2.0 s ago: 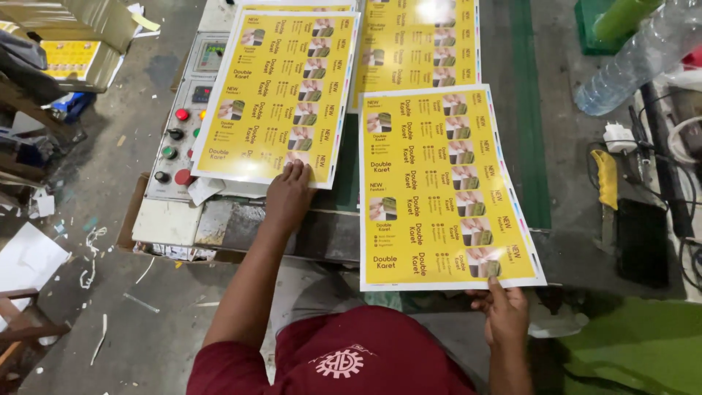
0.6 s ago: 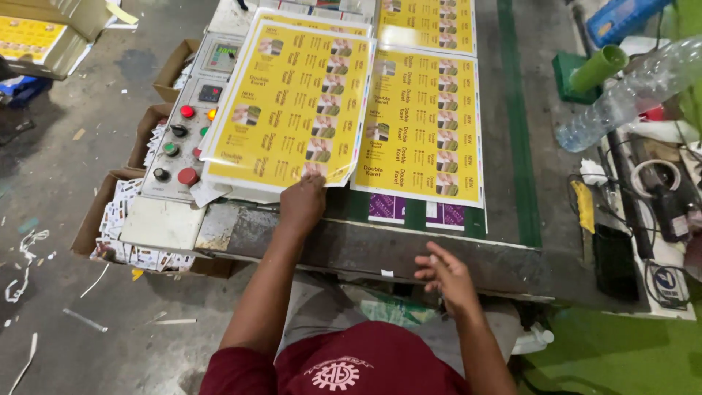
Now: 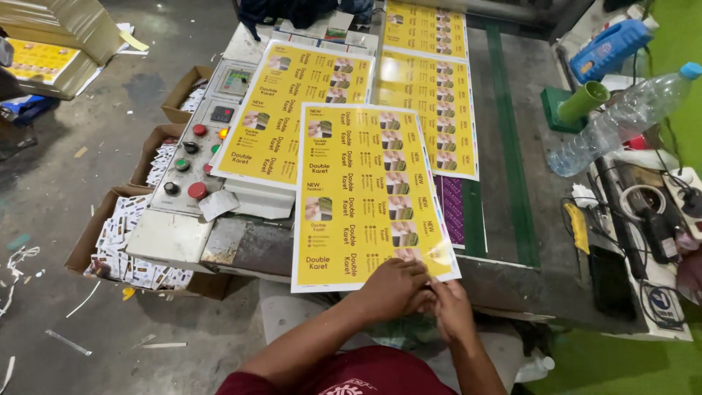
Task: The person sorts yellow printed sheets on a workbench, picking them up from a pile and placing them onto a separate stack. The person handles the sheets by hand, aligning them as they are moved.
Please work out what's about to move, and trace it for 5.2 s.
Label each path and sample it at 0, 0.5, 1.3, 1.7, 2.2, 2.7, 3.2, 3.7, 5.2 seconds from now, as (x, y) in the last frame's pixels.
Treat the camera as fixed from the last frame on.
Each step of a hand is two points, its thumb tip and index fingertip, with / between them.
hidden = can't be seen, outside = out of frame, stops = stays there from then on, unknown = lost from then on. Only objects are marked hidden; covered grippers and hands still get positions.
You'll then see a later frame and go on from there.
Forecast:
yellow printed sheet: (369, 194) (435, 220) (440, 167) (459, 84) (459, 84) (459, 84) (459, 84) (459, 84) hidden
yellow printed sheet: (291, 110) (291, 110) (340, 124) (424, 168) (434, 211) (458, 207) (444, 202) (424, 152) (446, 94)
yellow printed sheet: hidden hidden hidden (350, 107) (350, 107) (350, 107) (333, 118) (312, 120) (430, 195)
left hand: (428, 296)/(422, 279) (336, 207)/(319, 175) (317, 198)/(317, 197) (400, 262)/(396, 262) (373, 245)/(374, 233) (322, 203)/(311, 187) (324, 202)/(318, 194) (314, 197)/(309, 195) (320, 202)/(317, 203)
right hand: (435, 281)/(426, 274) (499, 321)/(497, 312) (471, 250)/(472, 244) (416, 279)/(412, 267) (467, 294)/(468, 290) (487, 305)/(483, 300) (472, 293)/(477, 287) (447, 213)/(447, 213) (453, 280)/(448, 279)

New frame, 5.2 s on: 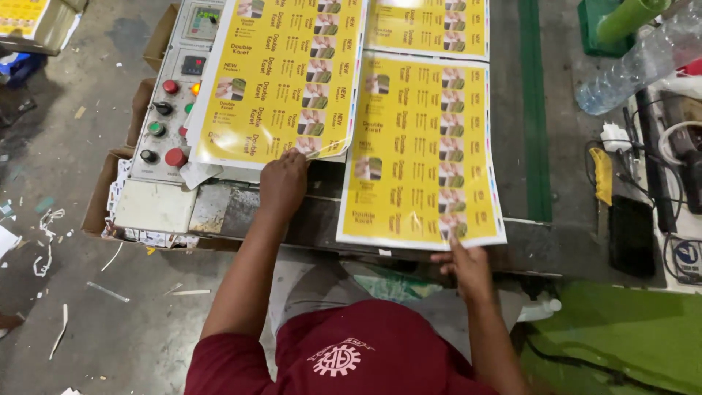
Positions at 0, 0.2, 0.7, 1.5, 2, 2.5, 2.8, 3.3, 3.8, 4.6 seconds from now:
yellow printed sheet: (422, 148) (423, 136) (421, 40) (421, 40) (421, 40) (421, 40) (421, 40) (421, 40) (421, 40) hidden
yellow printed sheet: (285, 72) (286, 79) (359, 170) (431, 187) (420, 165) (418, 105) (422, 90) (422, 52) (425, 17) (425, 17)
yellow printed sheet: hidden hidden (268, 70) (268, 70) (257, 83) (251, 74) (251, 66) (256, 58) (317, 135) (453, 165)
left hand: (304, 163)/(300, 164) (304, 168)/(303, 172) (423, 269)/(411, 258) (317, 165)/(312, 152) (308, 156)/(305, 165) (308, 156)/(305, 163) (307, 157)/(305, 162) (306, 158)/(305, 162) (393, 221)/(391, 210) (272, 144)/(259, 124)
right hand: (454, 236)/(450, 234) (457, 219)/(452, 219) (431, 248)/(422, 247) (499, 285)/(496, 278) (491, 257)/(489, 253) (478, 186)/(477, 183) (479, 169)/(477, 167) (472, 120)/(471, 122) (399, 216)/(384, 215) (509, 235)/(509, 228)

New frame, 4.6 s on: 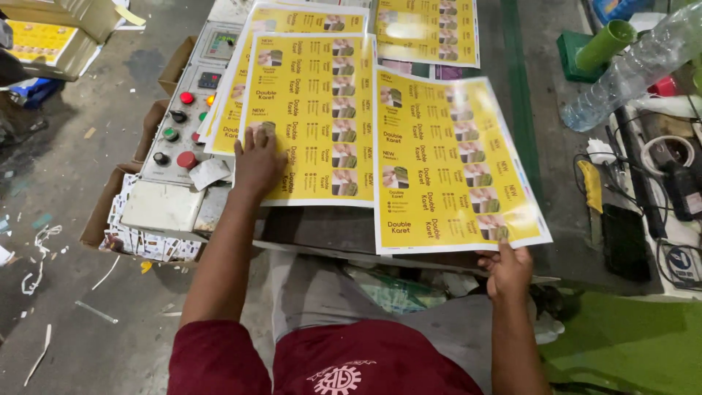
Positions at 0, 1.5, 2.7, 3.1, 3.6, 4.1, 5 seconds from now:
yellow printed sheet: (452, 162) outside outside outside outside hidden hidden
yellow printed sheet: (311, 118) (342, 113) (436, 128) (430, 98) (421, 42) (443, 22) hidden
yellow printed sheet: (302, 22) (302, 22) (302, 22) (272, 22) outside outside (444, 91)
yellow printed sheet: hidden hidden hidden hidden hidden (257, 48) (299, 82)
left hand: (284, 153)/(272, 134) (319, 209)/(331, 179) (320, 174)/(313, 149) (303, 162)/(300, 143) (296, 166)/(302, 150) (386, 174)/(385, 159) (323, 163)/(322, 150)
right hand: (505, 241)/(505, 235) (418, 193)/(415, 163) (478, 198)/(483, 191) (446, 178)/(451, 177) (426, 108)/(427, 108) (388, 180)/(387, 174) (480, 186)/(481, 187)

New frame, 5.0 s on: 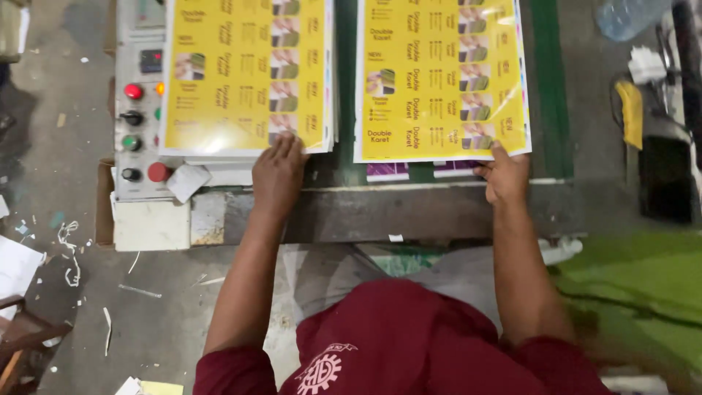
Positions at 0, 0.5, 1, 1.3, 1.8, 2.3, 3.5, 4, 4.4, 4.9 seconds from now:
yellow printed sheet: (441, 68) outside outside outside outside outside hidden hidden hidden hidden
yellow printed sheet: (247, 64) (229, 25) (257, 44) (324, 122) (434, 109) (409, 23) outside outside outside hidden
yellow printed sheet: hidden hidden (133, 51) (133, 51) (133, 51) (202, 59) (420, 134) (410, 83) (407, 30) outside
yellow printed sheet: hidden hidden hidden hidden hidden hidden (235, 43) (240, 46) (235, 52) (342, 139)
left hand: (304, 154)/(300, 138) (295, 147)/(296, 138) (336, 160)/(333, 149) (406, 233)/(406, 214) (324, 155)/(293, 118) (306, 155)/(300, 132) (349, 161)/(342, 142) (319, 152)/(303, 127) (299, 149)/(302, 135) (427, 220)/(426, 210)
right hand: (498, 142)/(499, 140) (474, 49)/(480, 49) (397, 156)/(392, 146) (405, 194)/(407, 215) (504, 187)/(502, 190) (466, 100)/(463, 103) (501, 202)/(505, 195) (479, 155)/(481, 151) (476, 110)/(472, 109) (430, 209)/(414, 207)

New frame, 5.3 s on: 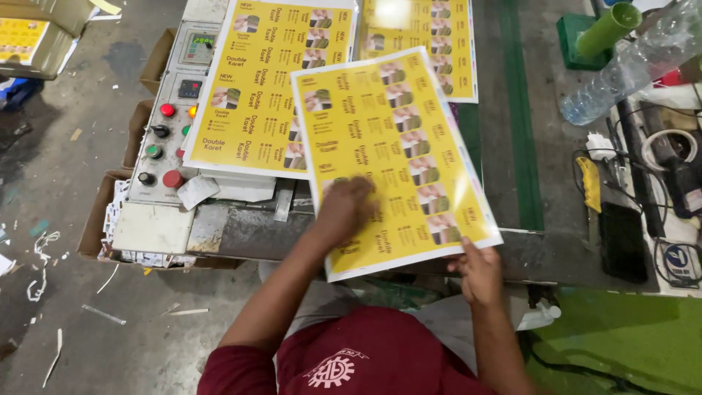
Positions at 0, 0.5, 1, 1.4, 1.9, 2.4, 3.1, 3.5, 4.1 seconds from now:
yellow printed sheet: (389, 162) (423, 164) (412, 140) (413, 119) (417, 40) outside stops
yellow printed sheet: (272, 83) (272, 83) (266, 84) (266, 85) (270, 60) (283, 50) (434, 112) (426, 73) (421, 17)
yellow printed sheet: hidden hidden hidden hidden hidden (216, 84) (283, 79) (291, 82) (287, 61)
left hand: (372, 207)/(371, 191) (331, 180)/(312, 153) (321, 176)/(313, 161) (315, 173)/(313, 162) (309, 175)/(312, 161) (332, 169)/(337, 158) (335, 193)/(314, 153) (327, 198)/(320, 171) (319, 184)/(317, 166)
right hand: (463, 236)/(461, 234) (487, 250)/(486, 250) (472, 223)/(469, 221) (467, 192)/(466, 189) (464, 100)/(465, 101) (388, 167)/(386, 162) (482, 195)/(488, 193) (467, 160)/(470, 156) (464, 82)/(466, 86)

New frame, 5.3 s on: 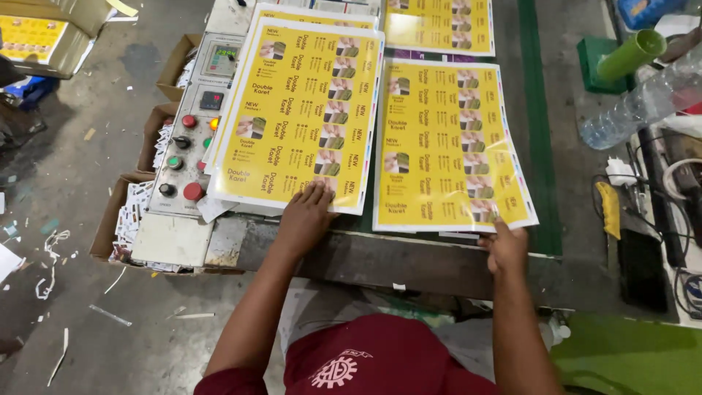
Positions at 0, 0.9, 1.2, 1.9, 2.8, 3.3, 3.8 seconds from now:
yellow printed sheet: (448, 145) (455, 58) (455, 58) (455, 58) (455, 58) (455, 58) hidden
yellow printed sheet: (302, 113) (319, 169) (405, 174) (474, 154) (470, 98) stops
yellow printed sheet: hidden (266, 110) (266, 110) (320, 118) (321, 138) (407, 182) (462, 196)
yellow printed sheet: hidden hidden hidden hidden hidden (284, 134) (316, 125)
left hand: (336, 214)/(330, 191) (385, 246)/(389, 230) (404, 247)/(402, 228) (338, 225)/(332, 199) (329, 213)/(332, 202) (389, 250)/(388, 236) (321, 222)/(325, 207)
right hand: (499, 219)/(501, 217) (408, 251)/(403, 235) (448, 242)/(445, 234) (478, 234)/(479, 234) (457, 226)/(457, 214) (463, 262)/(464, 250) (498, 288)/(501, 282)

